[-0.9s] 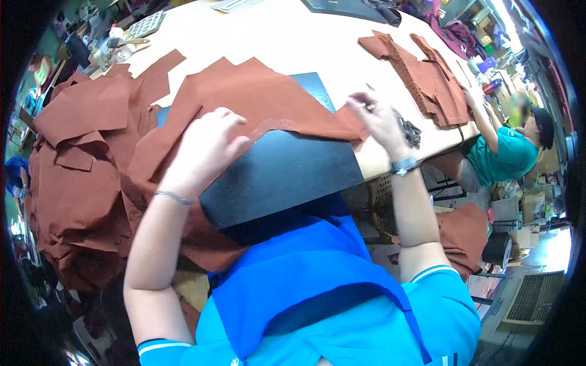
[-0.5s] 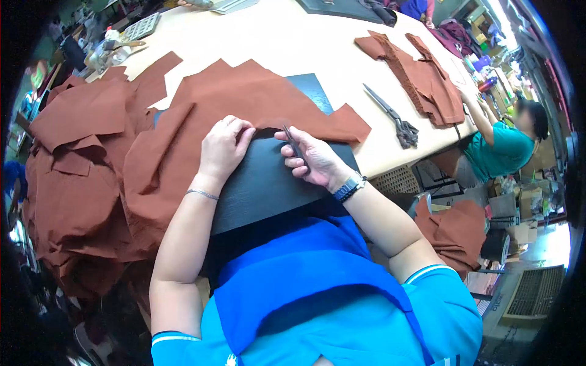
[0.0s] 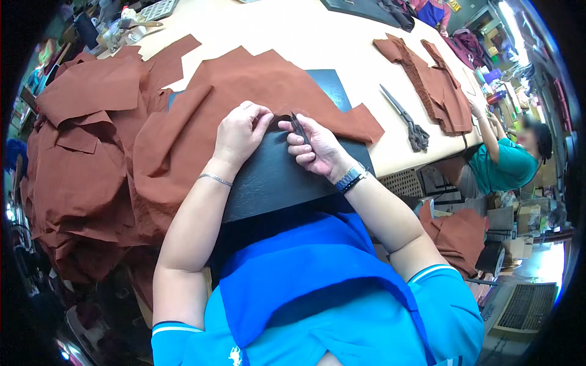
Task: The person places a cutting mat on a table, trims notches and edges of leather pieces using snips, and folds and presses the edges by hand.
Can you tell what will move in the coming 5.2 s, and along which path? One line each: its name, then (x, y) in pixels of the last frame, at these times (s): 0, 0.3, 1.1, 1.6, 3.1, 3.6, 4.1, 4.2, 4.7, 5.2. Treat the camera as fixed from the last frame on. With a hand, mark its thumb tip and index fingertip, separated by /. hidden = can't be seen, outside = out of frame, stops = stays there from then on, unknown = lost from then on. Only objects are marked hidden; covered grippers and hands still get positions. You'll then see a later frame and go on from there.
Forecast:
large brown leather piece with curved cutout: (229, 94) (227, 95) (225, 96) (228, 93) (223, 132) (210, 150) (215, 144) (218, 142) (235, 130) (222, 118)
small black thread snips: (300, 132) (300, 132) (299, 135) (283, 120) (393, 116) stops
left hand: (268, 116)/(266, 114) (268, 116)/(266, 114) (267, 115)/(265, 114) (263, 115)/(265, 105) (239, 112)/(224, 80) (205, 184)/(180, 160) (296, 162)/(291, 140) (308, 156)/(303, 137) (308, 141)/(308, 130) (283, 125)/(290, 126)
right hand: (299, 115)/(281, 126) (299, 117)/(282, 129) (293, 116)/(285, 124) (275, 128)/(283, 119) (295, 162)/(303, 140) (329, 146)/(335, 138) (355, 136)/(355, 127) (366, 126)/(365, 115) (329, 136)/(326, 130) (330, 145)/(322, 138)

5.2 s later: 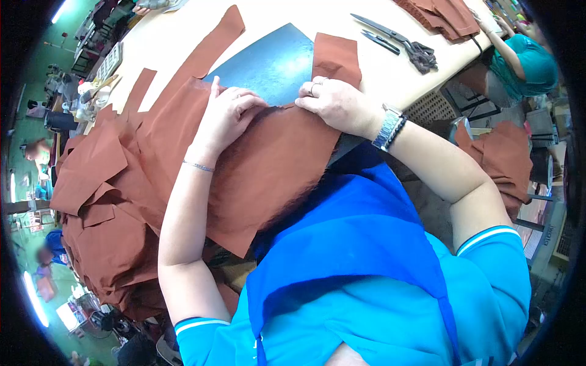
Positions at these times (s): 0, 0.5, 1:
large brown leather piece with curved cutout: (190, 137) (181, 137) (174, 137)
left hand: (256, 110)/(263, 107) (241, 108)/(249, 105) (233, 100)/(241, 98)
right hand: (312, 109)/(301, 104) (295, 121)/(285, 107) (278, 117)/(262, 101)

